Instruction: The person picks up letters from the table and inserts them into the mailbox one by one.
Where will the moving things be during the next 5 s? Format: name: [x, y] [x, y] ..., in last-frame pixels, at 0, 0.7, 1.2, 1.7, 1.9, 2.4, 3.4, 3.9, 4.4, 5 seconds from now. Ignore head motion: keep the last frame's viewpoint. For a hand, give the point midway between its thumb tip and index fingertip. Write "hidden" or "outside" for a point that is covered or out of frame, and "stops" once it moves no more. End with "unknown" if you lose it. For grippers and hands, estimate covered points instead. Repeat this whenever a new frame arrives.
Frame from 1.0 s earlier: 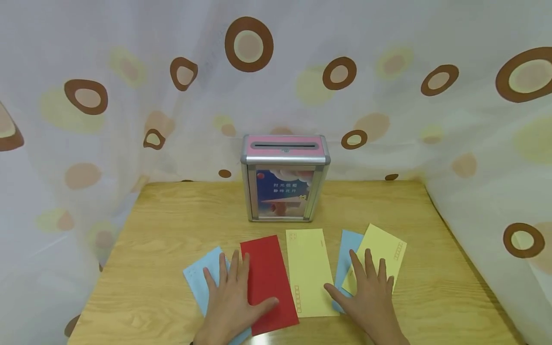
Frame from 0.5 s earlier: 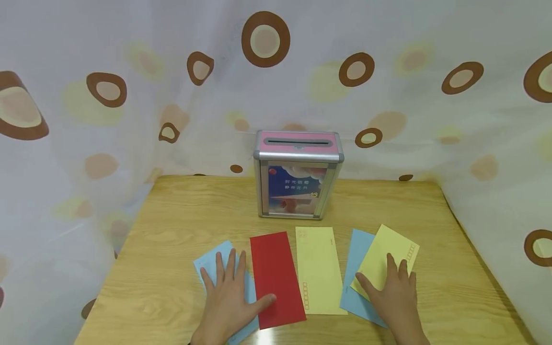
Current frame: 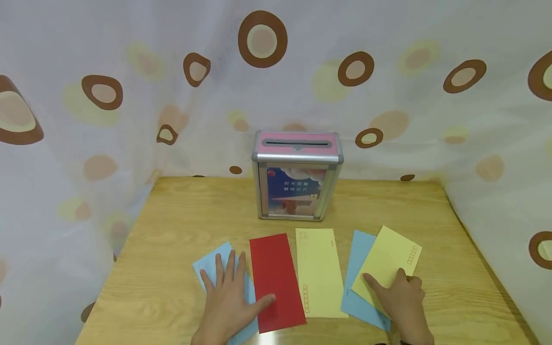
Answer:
yellow envelope: [386, 270] [383, 270] [380, 271] [369, 273] [368, 268] [367, 249] [315, 253] [308, 254] [300, 255] [298, 228]
right hand: [383, 270] [389, 282] [389, 283] [392, 277] [393, 270] [387, 255] [339, 258] [332, 246] [332, 233] [333, 216]

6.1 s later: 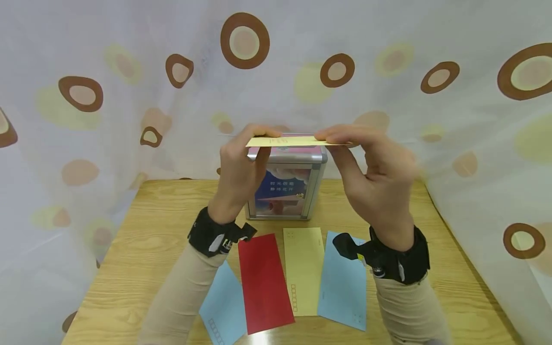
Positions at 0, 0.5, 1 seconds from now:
right hand: [331, 144] [320, 145] unknown

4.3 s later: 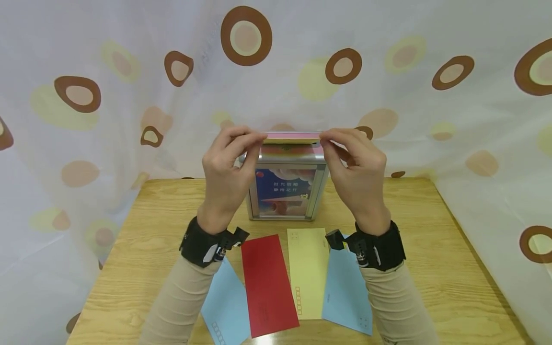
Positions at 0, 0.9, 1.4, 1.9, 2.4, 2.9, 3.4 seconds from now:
left hand: [269, 139] [267, 141] [266, 141] [267, 144] [269, 147] [273, 153] unknown
right hand: [328, 140] [324, 140] [321, 140] [320, 143] stops

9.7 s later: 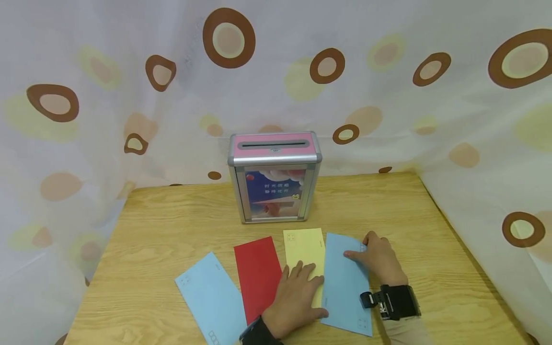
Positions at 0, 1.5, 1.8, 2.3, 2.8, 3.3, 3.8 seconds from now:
light blue envelope: [347, 283] [329, 244] [314, 224] [290, 186] [294, 154] [286, 137] hidden
left hand: [331, 291] [318, 264] [306, 244] [287, 200] [273, 153] [254, 133] unknown
right hand: [358, 248] [356, 204] [341, 203] [320, 194] [315, 159] [309, 139] unknown

